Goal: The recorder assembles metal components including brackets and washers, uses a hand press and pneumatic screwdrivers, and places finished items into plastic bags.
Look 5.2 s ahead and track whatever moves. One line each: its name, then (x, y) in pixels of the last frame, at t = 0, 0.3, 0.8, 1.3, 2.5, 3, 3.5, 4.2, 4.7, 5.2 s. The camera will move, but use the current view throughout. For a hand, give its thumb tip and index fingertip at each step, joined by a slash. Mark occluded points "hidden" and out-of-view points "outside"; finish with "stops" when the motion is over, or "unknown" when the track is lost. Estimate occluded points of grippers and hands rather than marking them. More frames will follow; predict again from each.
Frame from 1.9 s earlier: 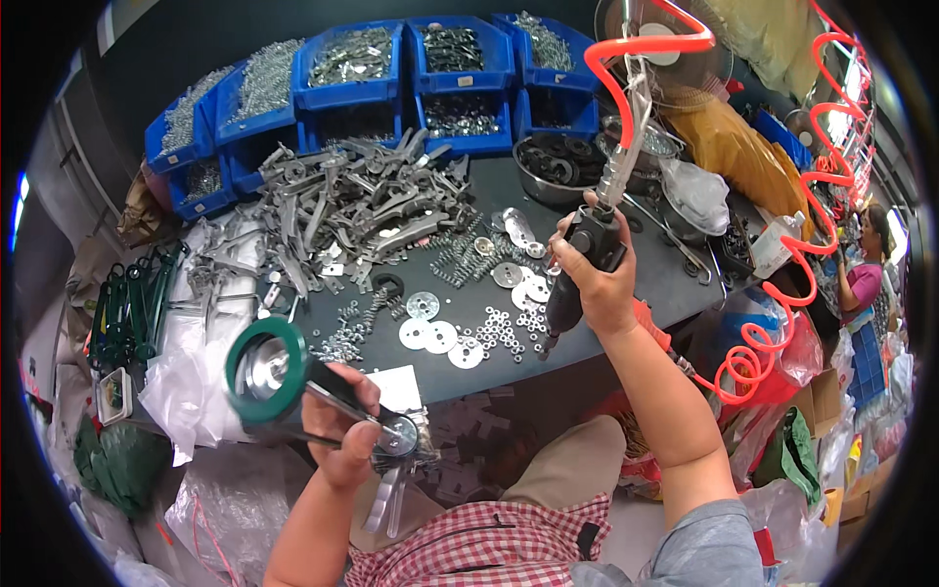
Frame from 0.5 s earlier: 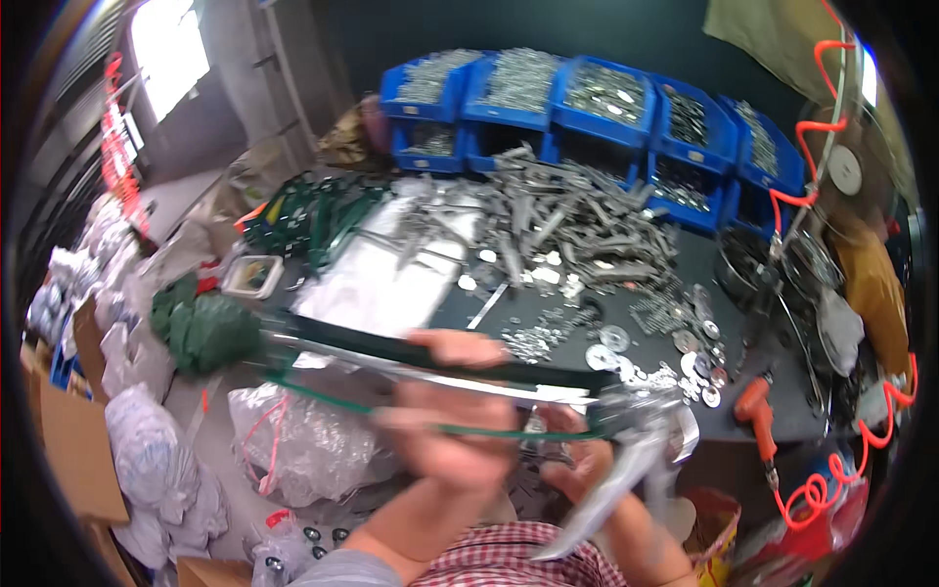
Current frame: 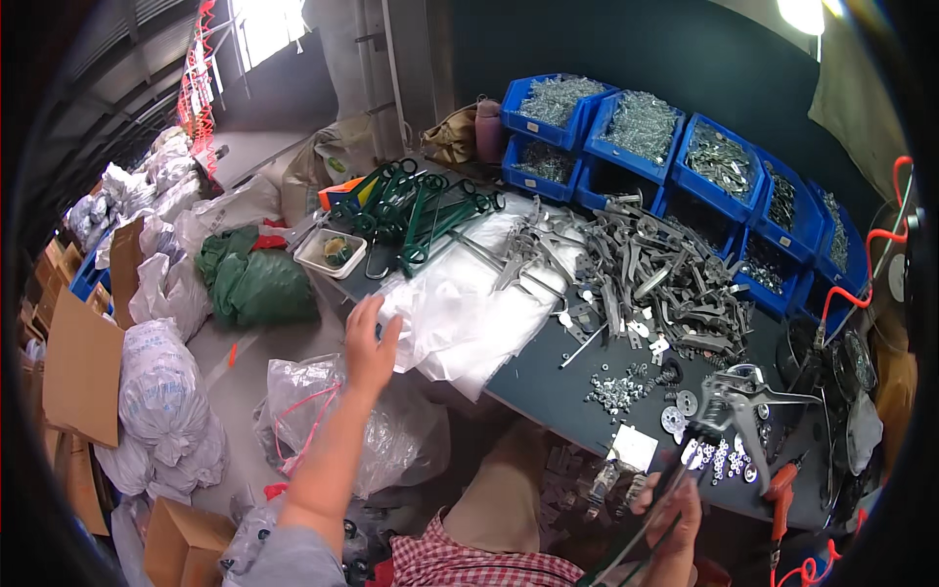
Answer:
assembled green and silver caulking gun: (693, 462) (642, 436) (655, 434) (655, 428) (633, 430) (610, 458) (547, 514) (621, 472) (611, 465) hidden
clear plastic bag: (440, 316) (440, 316) (440, 316) (463, 323) (482, 310) (536, 434) (548, 450) (657, 416) (622, 432) (221, 453)
left hand: (398, 321)/(384, 304) (484, 423)/(493, 415) (351, 257)/(338, 250) (437, 372)/(433, 335) (449, 307)/(455, 312) (531, 420)/(540, 429) (587, 406)/(573, 418) (558, 483)/(559, 469) (540, 577)/(543, 521) (258, 484)/(243, 466)
right hand: (697, 479)/(669, 455) (633, 477)/(622, 441) (651, 471)/(629, 447) (657, 465)/(629, 442) (623, 462)/(610, 437) (588, 506)/(596, 469) (539, 530)/(560, 498) (632, 490)/(588, 482) (595, 460)/(569, 444) (643, 497)/(655, 478)

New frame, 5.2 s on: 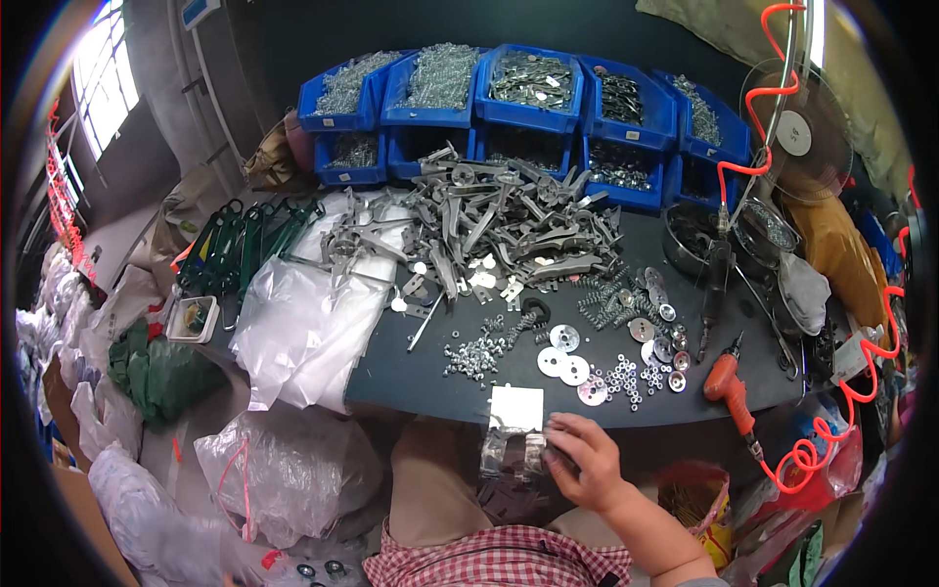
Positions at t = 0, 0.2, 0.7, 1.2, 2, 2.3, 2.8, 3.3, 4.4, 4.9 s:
silver caulking gun handle: hidden hidden (437, 263) (418, 443) (386, 447) (385, 424) (393, 404) (342, 425) (431, 442) (484, 429)
small coil spring: hidden hidden hidden hidden (537, 321) (553, 322) (426, 424) hidden hidden hidden
flat metal release lever: hidden hidden hidden hidden hidden hidden (386, 303) (410, 305) (553, 402) (513, 467)
left hand: (242, 561)/(223, 550) (249, 567)/(231, 555) (268, 564)/(252, 543) (421, 476)/(456, 450) (381, 478)/(383, 446) (363, 440)/(378, 420) (416, 438)/(402, 420) (343, 454)/(343, 438) (425, 464)/(431, 451) (474, 455)/(477, 439)
right hand: (548, 456)/(546, 436) (518, 397)/(517, 374) (448, 285)/(457, 290) (468, 510)/(454, 514) (540, 332)/(542, 320) (548, 336)/(548, 323) (428, 443)/(435, 400) (420, 317)/(429, 305) (565, 406)/(570, 385) (512, 494)/(531, 478)

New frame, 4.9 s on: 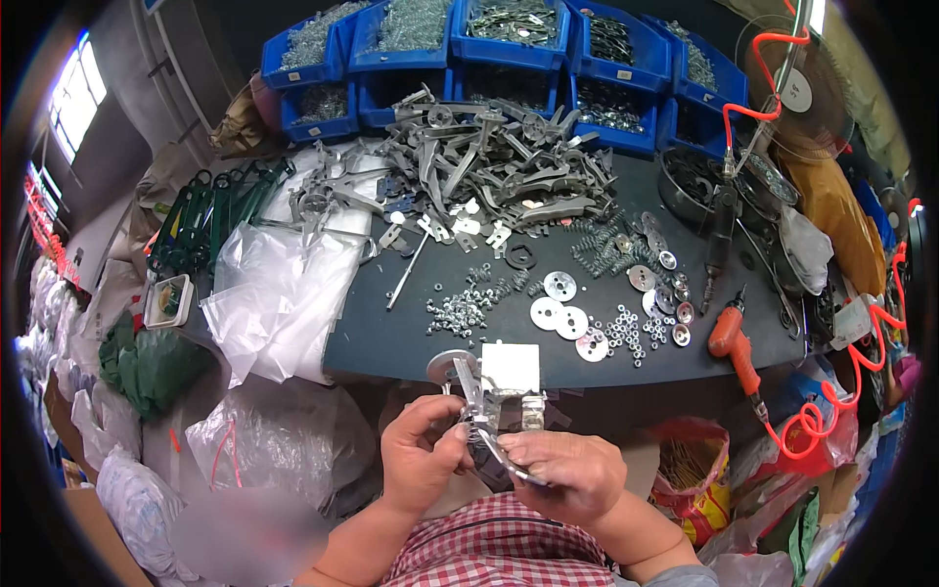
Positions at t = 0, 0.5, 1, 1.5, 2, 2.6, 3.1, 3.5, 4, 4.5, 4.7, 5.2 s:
silver caulking gun handle: (469, 399) (456, 399) (459, 400) (458, 418) (414, 447) (436, 442) (431, 436) (421, 442) (532, 436) (566, 452) (517, 448) (495, 454)
flat metal release lever: (506, 459) (483, 462) (485, 474) (471, 401) hidden hidden hidden hidden hidden hidden hidden hidden
small metal push plate: hidden hidden hidden hidden hidden (631, 278) (626, 277) (612, 321) (566, 433) hidden hidden hidden
left hand: (461, 430)/(462, 411) (464, 439)/(452, 414) (464, 440)/(454, 418) (445, 429)/(452, 401) (407, 496)/(415, 445) (427, 491)/(434, 436) (429, 492)/(428, 433) (420, 504)/(420, 447) (515, 511)/(530, 446) (533, 522)/(541, 451) (484, 525)/(486, 454) (467, 530)/(459, 459)
right hand: (506, 476)/(528, 459) (501, 484)/(504, 475) (499, 487)/(499, 475) (485, 440)/(475, 416) (627, 310)/(631, 298) (635, 290)/(636, 281) (624, 287)/(631, 274) (624, 279)/(623, 271) (573, 460)/(565, 433) (656, 414)/(641, 417) (786, 317)/(793, 317) (787, 316)/(788, 319)

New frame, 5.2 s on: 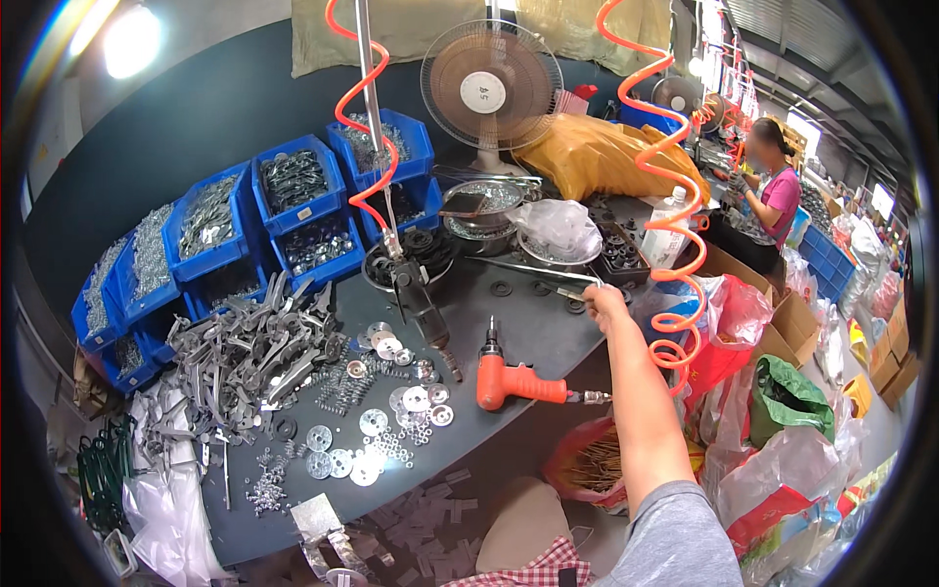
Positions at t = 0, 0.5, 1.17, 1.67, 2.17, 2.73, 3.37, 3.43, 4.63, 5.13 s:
silver caulking gun handle: (346, 581) (309, 584) (239, 570) (255, 566) (251, 568) (278, 576) (285, 582) (274, 584) (347, 554) (317, 561)
hooked metal rod: (536, 271) (499, 400) (351, 579) (351, 579) outside hidden hidden hidden hidden hidden
large coil spring: hidden hidden hidden hidden (331, 396) (223, 566) (300, 571) (288, 573) (348, 544) (325, 555)
left hand: outside outside/(300, 576) outside/(254, 564) outside/(271, 567) outside/(287, 577) outside/(318, 586) outside outside outside/(391, 582) outside/(268, 586)
right hand: (580, 297)/(584, 297) (508, 454)/(496, 443) outside/(387, 581) (365, 586)/(341, 568) (342, 396)/(340, 386) (265, 555)/(232, 532) (315, 566)/(281, 551) (331, 564)/(304, 546) (388, 564)/(382, 555) (292, 437)/(296, 418)

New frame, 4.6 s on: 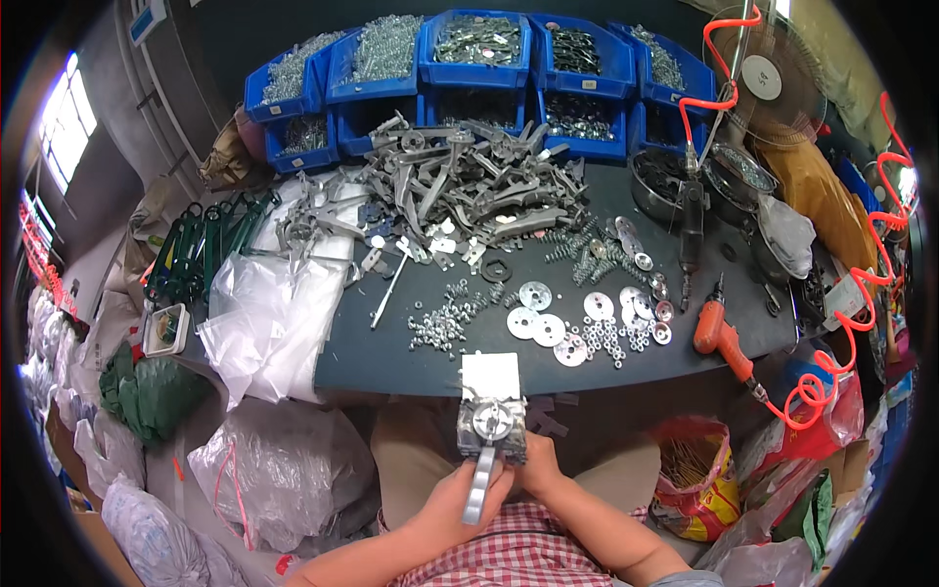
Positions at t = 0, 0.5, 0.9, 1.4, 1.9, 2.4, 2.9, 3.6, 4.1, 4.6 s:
black ring washer: hidden (488, 272) (524, 300) (546, 329) (514, 406) (489, 432) stops
green caulking gun frame: hidden hidden (190, 257) (178, 230) (326, 436) (370, 432) (372, 428) (375, 422) (381, 419) (363, 335)
left hand: (505, 512)/(510, 479) (369, 453)/(371, 437) (205, 280)/(196, 285) (187, 292)/(182, 272) (320, 478)/(333, 484) (369, 488)/(358, 490) (366, 482)/(357, 486) (365, 476)/(355, 478) (371, 475)/(364, 479) (381, 437)/(375, 413)
right hand: (500, 456)/(499, 443) (485, 283)/(500, 266) (533, 301)/(529, 289) (562, 342)/(556, 315) (522, 428)/(505, 410) (492, 459)/(488, 427) (479, 462)/(504, 400) (500, 462)/(484, 399) (482, 462)/(490, 412) (490, 461)/(495, 411)

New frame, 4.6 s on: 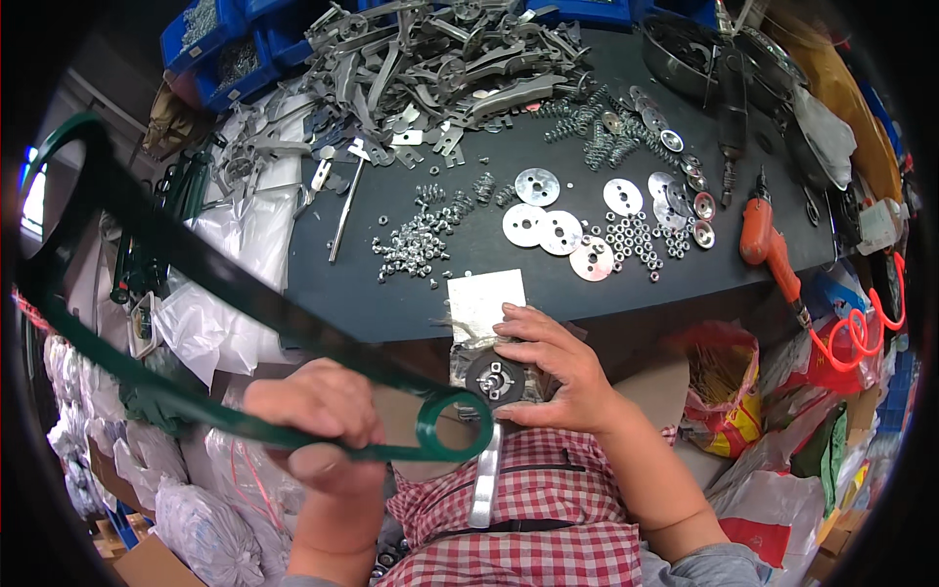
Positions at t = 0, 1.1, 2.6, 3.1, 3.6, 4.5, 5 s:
green caulking gun frame: (220, 330) (333, 401) (312, 441) (304, 369) (304, 369) (304, 369) (266, 373)
round metal disc with holes: (559, 232) (559, 232) (477, 385) (485, 385) stops
orange pneumatic screwdriver: (764, 242) (764, 242) (764, 242) (771, 226) (634, 436) (611, 465) (561, 341)
small silver screw: hidden hidden hidden hidden (466, 256) (458, 322) (478, 384)
left hand: (308, 473)/(313, 414) (510, 418)/(467, 341) (499, 426)/(464, 345) (428, 268)/(441, 256) (454, 258)/(461, 244) (439, 302)/(464, 305) (459, 391)/(467, 343)
right hand: (501, 413)/(500, 352) (581, 263)/(589, 244) (731, 272)/(741, 254) (773, 259)/(787, 231) (581, 431)/(578, 409) (555, 456)/(565, 427) (503, 394)/(531, 323)

